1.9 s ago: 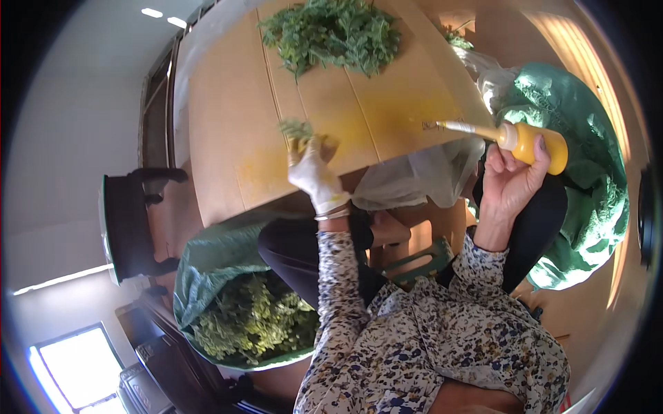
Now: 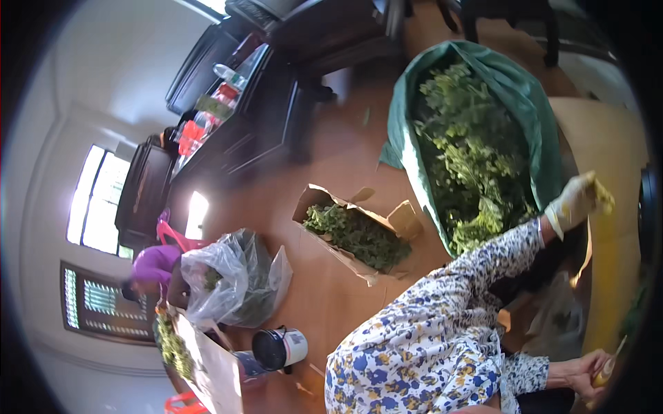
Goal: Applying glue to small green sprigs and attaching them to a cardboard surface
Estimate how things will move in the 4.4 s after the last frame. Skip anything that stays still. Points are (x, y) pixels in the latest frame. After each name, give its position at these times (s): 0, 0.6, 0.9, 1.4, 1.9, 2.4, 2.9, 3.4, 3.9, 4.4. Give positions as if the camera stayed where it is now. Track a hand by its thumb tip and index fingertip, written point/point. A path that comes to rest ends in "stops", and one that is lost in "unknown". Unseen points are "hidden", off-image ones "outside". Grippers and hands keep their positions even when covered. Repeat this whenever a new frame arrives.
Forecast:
yellow glue squeeze bottle: hidden hidden hidden hidden hidden hidden hidden (618, 340) hidden (598, 377)
small green sprig: hidden (564, 319) (564, 319) (564, 319) (567, 304) (611, 303) (606, 312) (603, 309) (599, 317) (599, 316)
left hand: (590, 172)/(598, 193) (602, 171)/(614, 191) (612, 186)/(622, 207) (578, 229)/(587, 226) (555, 309)/(564, 300) (603, 285)/(618, 286) (599, 285)/(608, 282) (596, 306)/(606, 301) (592, 309)/(606, 295) (592, 308)/(607, 294)

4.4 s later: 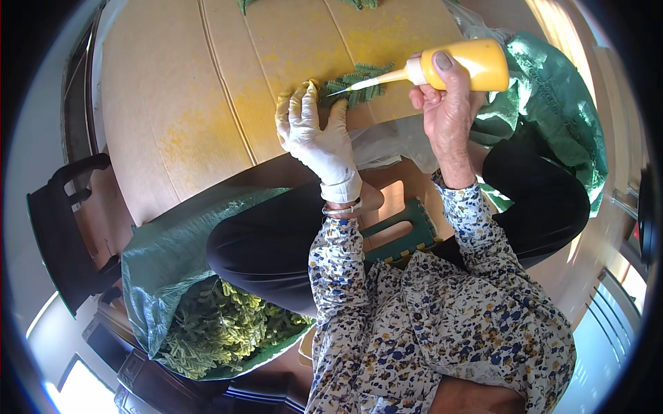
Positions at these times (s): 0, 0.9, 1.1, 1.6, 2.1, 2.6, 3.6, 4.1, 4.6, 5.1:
yellow glue squeeze bottle: (462, 66) (466, 67) (465, 66) (470, 64) (482, 65) (495, 66) (504, 64) (465, 38) (487, 46) (506, 68)
small green sprig: (352, 87) (353, 86) (352, 85) (353, 86) (352, 88) (350, 90) (213, 222) (176, 358) hidden hidden
left hand: (343, 106)/(315, 87) (343, 106)/(318, 87) (343, 106)/(317, 87) (341, 107)/(316, 90) (336, 108)/(314, 91) (333, 111)/(310, 94) (216, 240)/(205, 248) (187, 365)/(177, 378) (183, 294)/(173, 302) (175, 372)/(169, 374)
right hand: (443, 55)/(429, 56) (445, 55)/(437, 55) (443, 55)/(434, 55) (446, 53)/(441, 55) (463, 52)/(460, 56) (480, 52)/(476, 56) (502, 47)/(489, 51) (458, 23)/(438, 29) (485, 29)/(470, 32) (512, 58)/(493, 47)

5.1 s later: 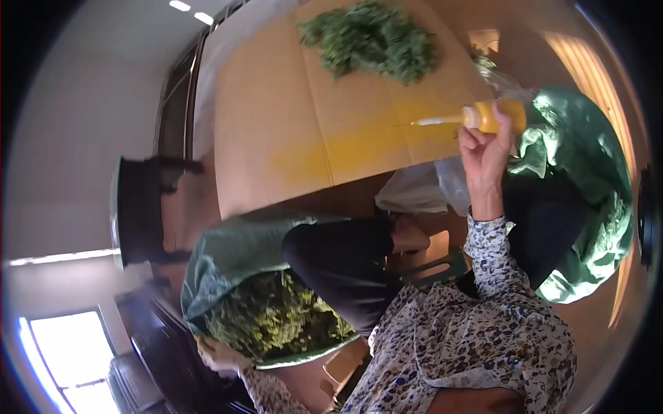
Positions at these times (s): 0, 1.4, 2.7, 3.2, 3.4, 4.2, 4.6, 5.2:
yellow glue squeeze bottle: (497, 116) (478, 108) (419, 109) (418, 109) (419, 109) (473, 127) (477, 127) (456, 120)
left hand: (204, 337)/(197, 336) (378, 155)/(380, 153) (380, 153)/(369, 147) (384, 158)/(373, 150) (387, 150)/(373, 149) (397, 150)/(372, 141) (383, 147)/(372, 143) (386, 152)/(369, 144)
right hand: (498, 107)/(488, 102) (479, 101)/(469, 95) (409, 105)/(404, 110) (409, 105)/(402, 109) (409, 106)/(403, 110) (464, 117)/(459, 118) (468, 117)/(462, 118) (440, 112)/(438, 114)

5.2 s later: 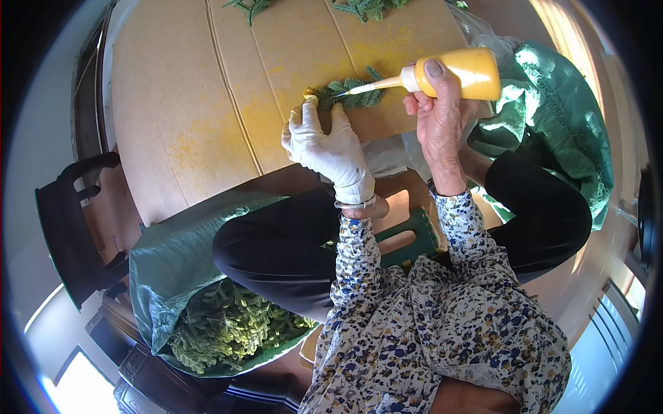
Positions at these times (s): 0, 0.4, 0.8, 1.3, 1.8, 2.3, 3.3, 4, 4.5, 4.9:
yellow glue squeeze bottle: (456, 76) (454, 74) (464, 76) (484, 82) (497, 87) (493, 83) (497, 85) (530, 88) (480, 64) (494, 74)
small green sprig: (351, 92) (351, 93) (350, 93) (347, 93) (346, 94) (343, 95) (345, 96) (256, 144) (180, 345) hidden
left hand: (338, 109)/(313, 101) (337, 110)/(313, 102) (335, 110)/(313, 102) (335, 111)/(311, 103) (330, 113)/(307, 104) (328, 115)/(304, 105) (328, 116)/(309, 107) (252, 167)/(242, 173) (191, 353)/(187, 351) (177, 356)/(182, 359)
right hand: (435, 61)/(425, 63) (432, 61)/(431, 65) (445, 61)/(445, 68) (468, 66)/(465, 71) (485, 73)/(479, 75) (480, 68)/(472, 71) (486, 71)/(479, 77) (524, 70)/(509, 70) (476, 50)/(458, 53) (492, 57)/(471, 58)

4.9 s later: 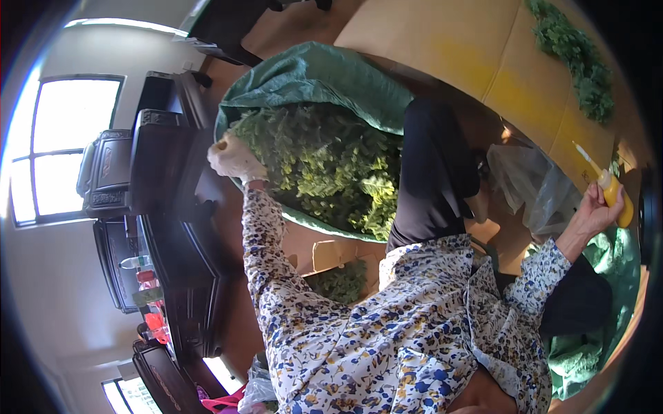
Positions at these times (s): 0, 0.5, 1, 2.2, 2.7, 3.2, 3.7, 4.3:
yellow glue squeeze bottle: (615, 198) (618, 187) (628, 211) (617, 256) (615, 263) (614, 285) (632, 196) (610, 154)
small green sprig: hidden hidden hidden (537, 33) (534, 81) (537, 95) (543, 108) (545, 117)
left hand: (225, 136)/(223, 143) (356, 109)/(372, 95) (383, 61)/(385, 55) (534, 43)/(528, 38) (517, 108)/(520, 103) (518, 85)/(532, 75) (500, 92)/(504, 83) (531, 124)/(530, 95)
right hand: (621, 187)/(612, 178) (627, 185)/(620, 176) (639, 217)/(632, 200) (624, 265)/(623, 248) (622, 272)/(621, 254) (620, 298)/(622, 277) (640, 205)/(634, 187) (608, 145)/(600, 141)

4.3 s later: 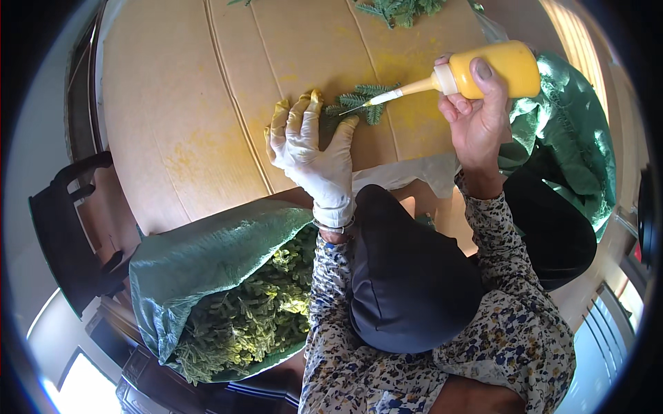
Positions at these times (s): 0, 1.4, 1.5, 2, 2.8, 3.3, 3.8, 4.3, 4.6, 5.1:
yellow glue squeeze bottle: (492, 72) (499, 81) (503, 82) (518, 84) (482, 85) (491, 82) (535, 98) (542, 122) (532, 132) (557, 124)
small green sprig: (359, 103) (357, 107) (359, 106) (360, 105) (357, 108) (355, 109) (357, 112) (203, 327) (191, 374) hidden
left hand: (352, 122)/(319, 99) (351, 122)/(321, 101) (350, 123)/(321, 102) (346, 125)/(318, 104) (348, 125)/(319, 104) (350, 124)/(321, 104) (346, 128)/(321, 108) (216, 331)/(203, 334) (194, 377)/(187, 382) (188, 350)/(165, 368)
right hand: (482, 64)/(462, 62) (482, 69)/(471, 66) (487, 71)/(475, 67) (505, 72)/(492, 69) (470, 73)/(456, 72) (476, 68)/(466, 73) (526, 83)/(519, 87) (545, 107)/(528, 99) (540, 115)/(522, 111) (575, 111)/(551, 93)

